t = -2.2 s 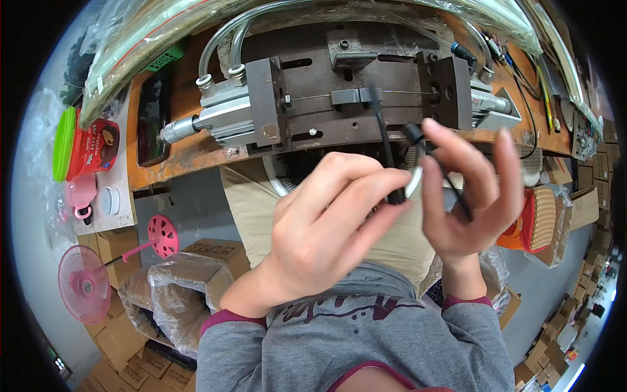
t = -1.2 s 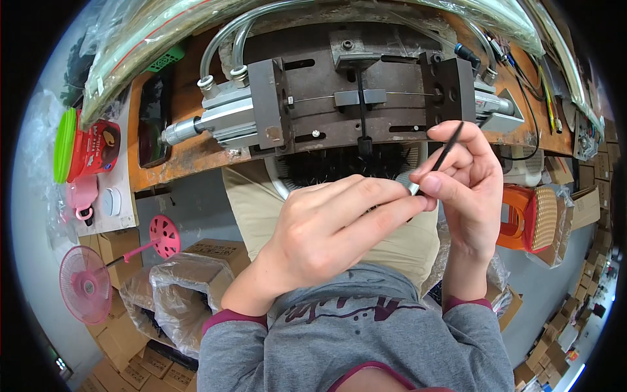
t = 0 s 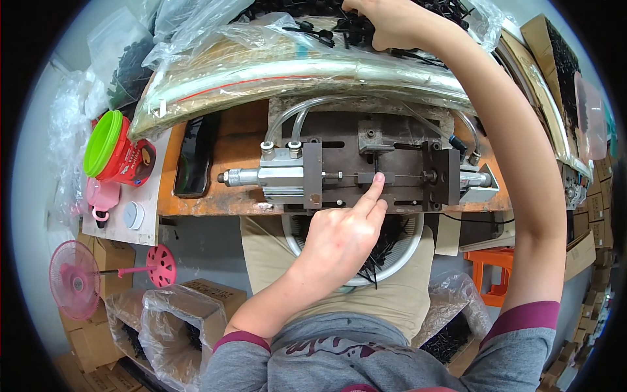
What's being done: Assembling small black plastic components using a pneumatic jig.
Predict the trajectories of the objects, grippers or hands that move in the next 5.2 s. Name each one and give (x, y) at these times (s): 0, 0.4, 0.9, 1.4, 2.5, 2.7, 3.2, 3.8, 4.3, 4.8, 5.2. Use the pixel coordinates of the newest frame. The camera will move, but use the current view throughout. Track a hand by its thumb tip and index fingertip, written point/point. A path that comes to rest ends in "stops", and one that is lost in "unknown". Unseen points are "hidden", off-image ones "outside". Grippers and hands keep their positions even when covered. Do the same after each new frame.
black plastic wand: (377, 167) (384, 200) hidden hidden hidden hidden hidden hidden hidden hidden hidden
black plastic wand: hidden hidden hidden hidden hidden hidden hidden (396, 177) (376, 194) (378, 168) (377, 167)
left hand: (372, 224)/(374, 211) (377, 261)/(379, 245) (368, 287)/(373, 274) (359, 283)/(363, 271) (379, 289)/(398, 246) (390, 262)/(404, 222) (393, 252)/(407, 215) (391, 222)/(381, 171) (372, 232)/(378, 213) (376, 222)/(379, 207) (372, 224)/(376, 208)
right hand: (379, 36)/(362, 15) (382, 41)/(358, 23) (374, 35)/(357, 13) (374, 1)/outside (438, 11)/(445, 16) (444, 3)/(442, 9) (436, 6)/(430, 4) (410, 168)/(395, 137) (420, 48)/(427, 31) (425, 58)/(429, 47) (427, 11)/(431, 12)

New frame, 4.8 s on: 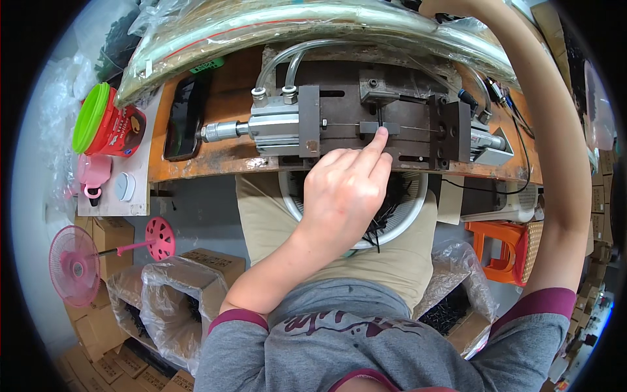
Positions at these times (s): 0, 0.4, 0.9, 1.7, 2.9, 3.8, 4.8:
bunch of black plastic wands: hidden hidden (448, 80) (474, 118) (499, 159) (478, 161) (379, 119)
left hand: (379, 179)/(383, 161) (374, 181)/(379, 163) (397, 182)/(378, 106) (377, 184)/(382, 167) (380, 181)/(382, 162) (378, 180)/(381, 163) (360, 251)/(363, 236)
right hand: (431, 14)/(434, 4) outside (474, 52)/(451, 48) (508, 100)/(478, 97) (465, 145)/(476, 127) (476, 208)/(480, 118) (393, 187)/(389, 166)

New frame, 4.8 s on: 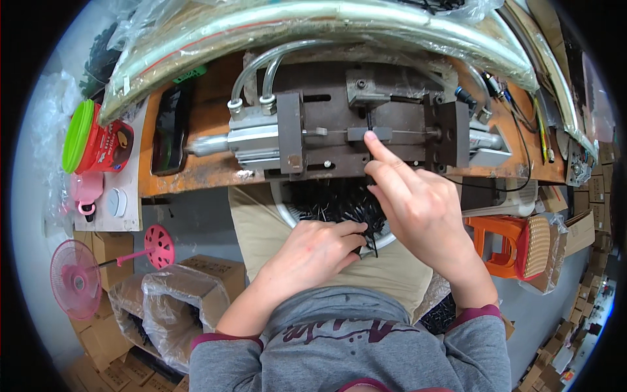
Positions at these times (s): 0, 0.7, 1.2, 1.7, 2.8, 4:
bunch of black plastic wands: hidden hidden (457, 13) (462, 20) outside (483, 147)
left hand: (356, 260)/(358, 244) (364, 259)/(375, 229) (364, 260)/(367, 234) (362, 261)/(362, 234) (374, 241)/(376, 199) (368, 191)/(371, 171)
right hand: (387, 194)/(382, 173) (432, 13)/outside (432, 7)/outside (436, 11)/outside unknown

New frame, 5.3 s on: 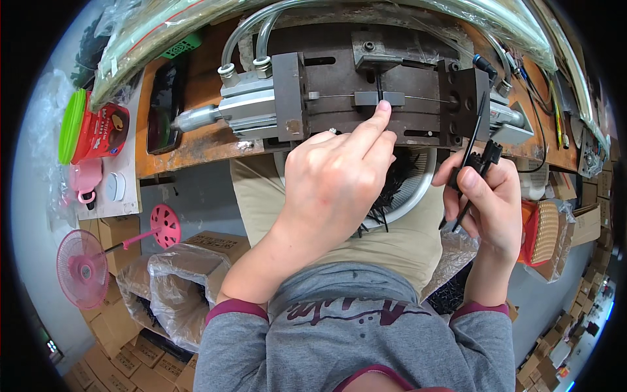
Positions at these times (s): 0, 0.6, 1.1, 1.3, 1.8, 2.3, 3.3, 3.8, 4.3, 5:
bunch of black plastic wands: (472, 165) (446, 168) (434, 177) (426, 184) (477, 183) (520, 200) (502, 172) (428, 155) (378, 88) hidden
black plastic wand: (380, 90) (386, 119) hidden hidden hidden hidden hidden hidden hidden hidden
black plastic wand: hidden hidden hidden (402, 197) (380, 94) (379, 88) hidden hidden hidden hidden
black plastic wand: hidden hidden hidden hidden hidden hidden (378, 90) (384, 223) (330, 152) (381, 174)
left hand: (383, 162)/(383, 139) (375, 169)/(383, 143) (383, 199)/(369, 131) (399, 232)/(405, 182) (378, 168)/(380, 146) (391, 164)/(385, 137) (380, 160)/(381, 138) (380, 214)/(384, 182) (328, 178)/(360, 183) (370, 199)/(387, 205)
right hand: (453, 166)/(436, 178) (413, 185)/(412, 192) (405, 200)/(400, 202) (398, 205)/(392, 207) (453, 181)/(440, 178) (505, 185)/(515, 176) (491, 232)/(514, 123) (418, 184)/(429, 164) (386, 157)/(387, 141) (388, 140)/(372, 142)

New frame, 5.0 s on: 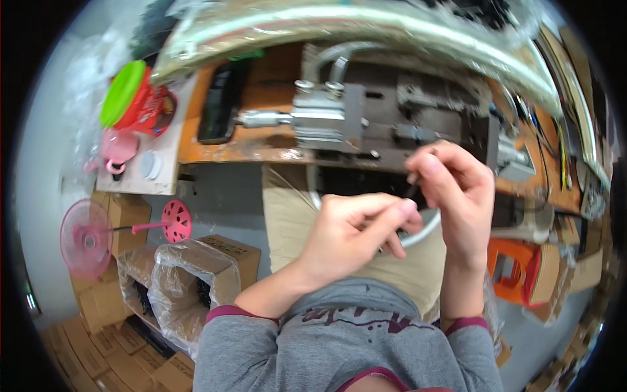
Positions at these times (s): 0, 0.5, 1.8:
right hand: (423, 162)/(410, 164) (510, 134)/(491, 107) (469, 205)/(466, 198)

